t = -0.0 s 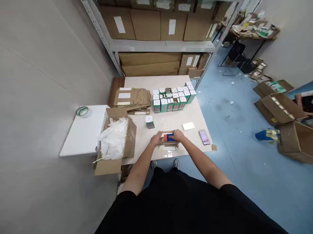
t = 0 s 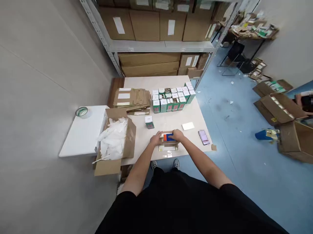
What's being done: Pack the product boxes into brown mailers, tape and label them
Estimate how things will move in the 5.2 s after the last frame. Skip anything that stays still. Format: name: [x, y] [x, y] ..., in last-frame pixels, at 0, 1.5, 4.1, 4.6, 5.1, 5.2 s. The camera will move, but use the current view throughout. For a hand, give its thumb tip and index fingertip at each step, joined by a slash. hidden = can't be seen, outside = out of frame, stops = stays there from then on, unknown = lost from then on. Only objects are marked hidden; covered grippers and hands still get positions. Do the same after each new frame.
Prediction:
small brown cardboard mailer: [168, 142] hidden [170, 133] [170, 136] stops
orange and blue tape dispenser: [169, 137] [190, 137] [194, 141] stops
right hand: [169, 137]/[173, 135] [187, 137]/[189, 137] [181, 134]/[182, 133] unknown

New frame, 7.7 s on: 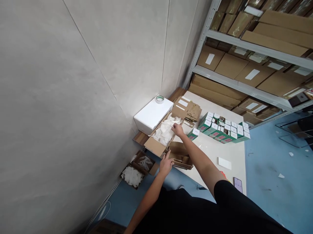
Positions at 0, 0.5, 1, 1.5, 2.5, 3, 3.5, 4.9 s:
small brown cardboard mailer: [180, 155] [190, 153] [213, 156] [211, 154] [206, 151] [206, 151] [206, 151] [212, 157]
green and white product box: [194, 134] [194, 134] [194, 134] [194, 134] [187, 129] [202, 129] [206, 151] [204, 155]
white padding sheet: [172, 127] [201, 134] [232, 164] [232, 156] [211, 137] [211, 137] hidden hidden
left hand: [172, 163]/[174, 163] [181, 161]/[182, 160] [202, 161]/[203, 161] [196, 158]/[199, 154] [188, 128]/[186, 123] [195, 124]/[193, 120] [201, 146]/[200, 139] [196, 157]/[198, 148]
right hand: [173, 128]/[173, 128] [196, 132]/[195, 133] [217, 160]/[215, 156] [219, 152]/[215, 149] [193, 129]/[190, 128] [209, 132]/[213, 132] unknown

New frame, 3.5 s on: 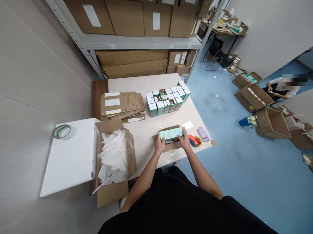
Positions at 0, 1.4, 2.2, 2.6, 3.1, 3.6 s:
small brown cardboard mailer: [170, 140] [177, 139] [170, 150] [155, 156] [152, 157] [149, 161]
green and white product box: [171, 135] [172, 138] [169, 153] [154, 162] [148, 168] [151, 161]
white padding sheet: hidden hidden hidden hidden [113, 180] [114, 154]
left hand: [163, 137]/[158, 131] [167, 148]/[164, 138] [168, 162]/[169, 161] [157, 171]/[157, 170] [153, 172]/[155, 170] [151, 169]/[154, 168]

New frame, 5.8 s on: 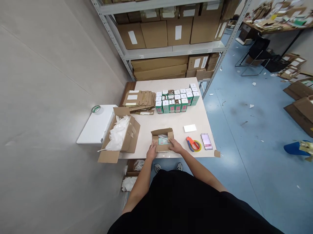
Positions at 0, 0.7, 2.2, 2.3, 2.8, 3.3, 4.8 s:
small brown cardboard mailer: [163, 140] [164, 138] [170, 139] stops
orange and blue tape dispenser: [193, 144] [193, 144] [186, 134] [178, 133] [175, 137] [176, 138] [177, 138]
right hand: [169, 147]/[169, 139] [172, 143]/[174, 137] [186, 139]/[186, 137] [179, 139]/[179, 136] [176, 142]/[175, 138] [176, 145]/[176, 141] [177, 140]/[177, 138]

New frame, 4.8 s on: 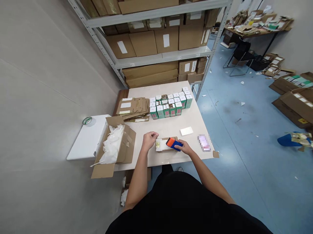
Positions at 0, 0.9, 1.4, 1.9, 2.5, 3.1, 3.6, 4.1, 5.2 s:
small brown cardboard mailer: [165, 144] [165, 144] [165, 144] [165, 144] [170, 145] [173, 144] [174, 146] [164, 147] [175, 143]
orange and blue tape dispenser: [174, 144] [173, 144] [172, 143] [172, 142] [176, 142] [194, 145] [192, 144] [169, 144] [177, 141]
left hand: [158, 135]/[158, 136] [150, 144]/[151, 145] [155, 143]/[156, 146] [156, 147]/[152, 144] [165, 152]/[163, 138] [167, 151]/[165, 137] [166, 143]/[162, 136] [152, 145]/[149, 143] [169, 137]/[169, 138]
right hand: [174, 146]/[174, 143] [172, 143]/[178, 144] [171, 142]/[177, 143] [172, 141]/[177, 143] [175, 142]/[180, 142] [193, 145]/[199, 146] [191, 144]/[196, 145] [168, 144]/[175, 144] [175, 140]/[181, 140]

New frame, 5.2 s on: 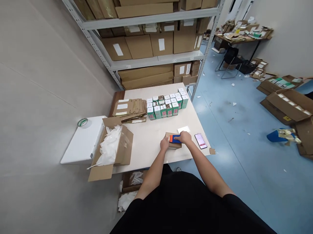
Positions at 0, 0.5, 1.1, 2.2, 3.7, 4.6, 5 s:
small brown cardboard mailer: [173, 141] [169, 140] [158, 141] [170, 140] hidden [155, 141] [156, 141]
orange and blue tape dispenser: [175, 138] [186, 139] [159, 138] [176, 137] [150, 136] [172, 136] [172, 138]
left hand: [167, 135]/[167, 137] [163, 136]/[164, 139] [147, 137]/[147, 137] [161, 136]/[162, 137] unknown
right hand: [174, 138]/[179, 138] [185, 138]/[191, 140] [158, 137]/[164, 137] [175, 137]/[180, 135] [149, 136]/[154, 133] [173, 136]/[176, 133] [171, 138]/[174, 137]

